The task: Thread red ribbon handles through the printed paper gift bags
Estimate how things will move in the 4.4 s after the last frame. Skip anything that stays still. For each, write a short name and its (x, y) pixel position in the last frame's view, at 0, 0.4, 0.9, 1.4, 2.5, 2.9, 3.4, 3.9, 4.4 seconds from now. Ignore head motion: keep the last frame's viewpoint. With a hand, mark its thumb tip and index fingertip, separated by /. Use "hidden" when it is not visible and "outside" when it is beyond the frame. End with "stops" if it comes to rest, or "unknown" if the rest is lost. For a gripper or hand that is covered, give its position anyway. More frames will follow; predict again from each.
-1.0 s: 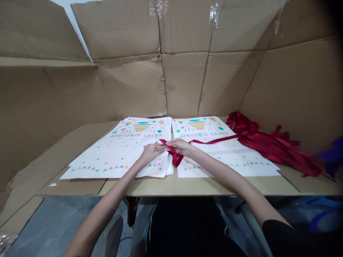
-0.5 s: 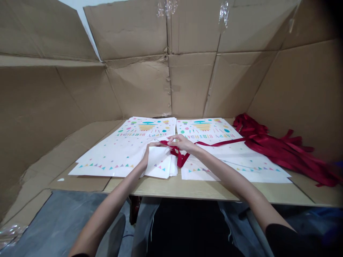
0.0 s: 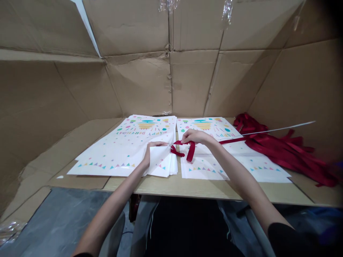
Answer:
red ribbon strip: (191, 150) (190, 151) (188, 156) (190, 149) (212, 150) (214, 150) (203, 150) (214, 153) (219, 154)
thin metal threading rod: (247, 134) (232, 137) (218, 144) (187, 156) hidden hidden (201, 150) (204, 152) (195, 153)
left hand: (163, 148)/(167, 146) (170, 147)/(172, 146) (167, 157)/(168, 147) (167, 158)/(170, 151) (178, 165)/(175, 154) unknown
right hand: (183, 144)/(185, 144) (179, 147)/(181, 147) (172, 150)/(174, 151) (197, 156)/(194, 152) (176, 151)/(175, 153) (184, 153)/(179, 147) (225, 147)/(220, 145) (264, 147)/(251, 144) (205, 150)/(203, 152)

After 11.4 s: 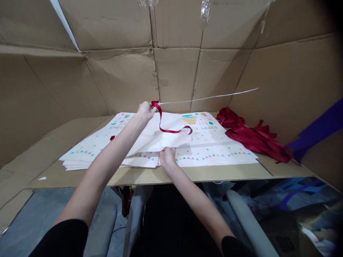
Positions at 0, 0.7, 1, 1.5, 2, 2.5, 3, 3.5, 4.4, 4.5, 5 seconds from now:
red ribbon strip: (167, 131) (174, 140) (191, 137) (193, 147) (197, 149) (194, 150) (194, 149) (194, 148) (194, 146) (195, 147) (206, 147)
thin metal threading rod: (209, 97) (202, 100) (211, 108) (237, 138) (233, 147) (240, 152) (227, 146) (225, 145) (228, 159) (229, 159) (265, 155)
left hand: (152, 105)/(150, 98) (158, 123)/(158, 116) (168, 127)/(167, 121) (185, 132)/(181, 132) (188, 129)/(185, 129) (189, 131)/(188, 131) (189, 130)/(186, 129) (190, 131)/(189, 130) (185, 127)/(185, 126) (186, 127)/(186, 125) (185, 148)/(185, 142)
right hand: (164, 147)/(169, 143) (183, 148)/(185, 143) (200, 149)/(202, 143) (200, 149)/(197, 151) (189, 132)/(187, 131) (192, 132)/(188, 132) (191, 130)/(190, 128) (190, 130)/(190, 130) (185, 128)/(186, 128) (186, 128)/(188, 128) (194, 135)/(196, 134)

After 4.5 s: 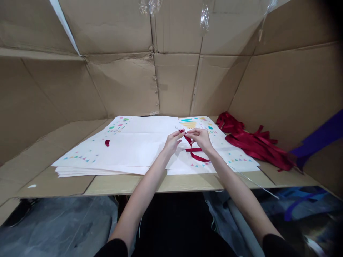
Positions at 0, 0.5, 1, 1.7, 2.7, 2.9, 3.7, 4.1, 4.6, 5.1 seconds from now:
printed birthday gift bag: (142, 141) (142, 141) (142, 142) (141, 143) (139, 144) (139, 144) (135, 144) (116, 146) stops
red ribbon strip: (194, 153) (207, 154) (198, 159) (195, 158) (196, 153) (201, 154) (192, 155) (177, 156) (170, 153) (175, 155)
thin metal threading rod: (229, 167) (267, 163) (252, 178) (230, 157) (240, 161) (268, 141) (225, 141) (206, 146) (190, 142) (186, 146)
left hand: (185, 133)/(185, 131) (184, 154)/(184, 148) (174, 158)/(184, 148) (177, 145)/(180, 146) (178, 145)/(181, 146) (180, 145)/(181, 146) (171, 147)/(175, 147) (157, 149)/(161, 147) (155, 158)/(158, 150) (156, 159)/(157, 151)
right hand: (185, 134)/(187, 133) (193, 141)/(195, 140) (184, 146)/(189, 145) (180, 145)/(180, 144) (183, 144)/(184, 143) (193, 144)/(193, 144) (177, 148)/(177, 147) (162, 149)/(163, 144) (161, 149)/(159, 144) (212, 145)/(206, 144)

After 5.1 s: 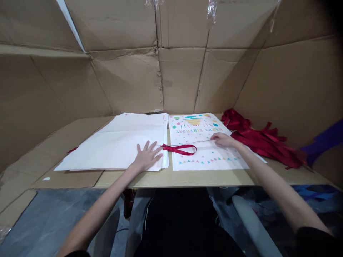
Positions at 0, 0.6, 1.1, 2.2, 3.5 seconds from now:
red ribbon strip: (180, 149) (180, 149) (180, 149) (180, 149) (171, 148)
thin metal threading rod: (190, 143) (198, 146) (197, 142) (198, 144) hidden
right hand: (217, 142)/(211, 141) (228, 143)/(226, 142) (222, 142)/(221, 140) (223, 141)/(224, 144) (177, 147)/(177, 145)

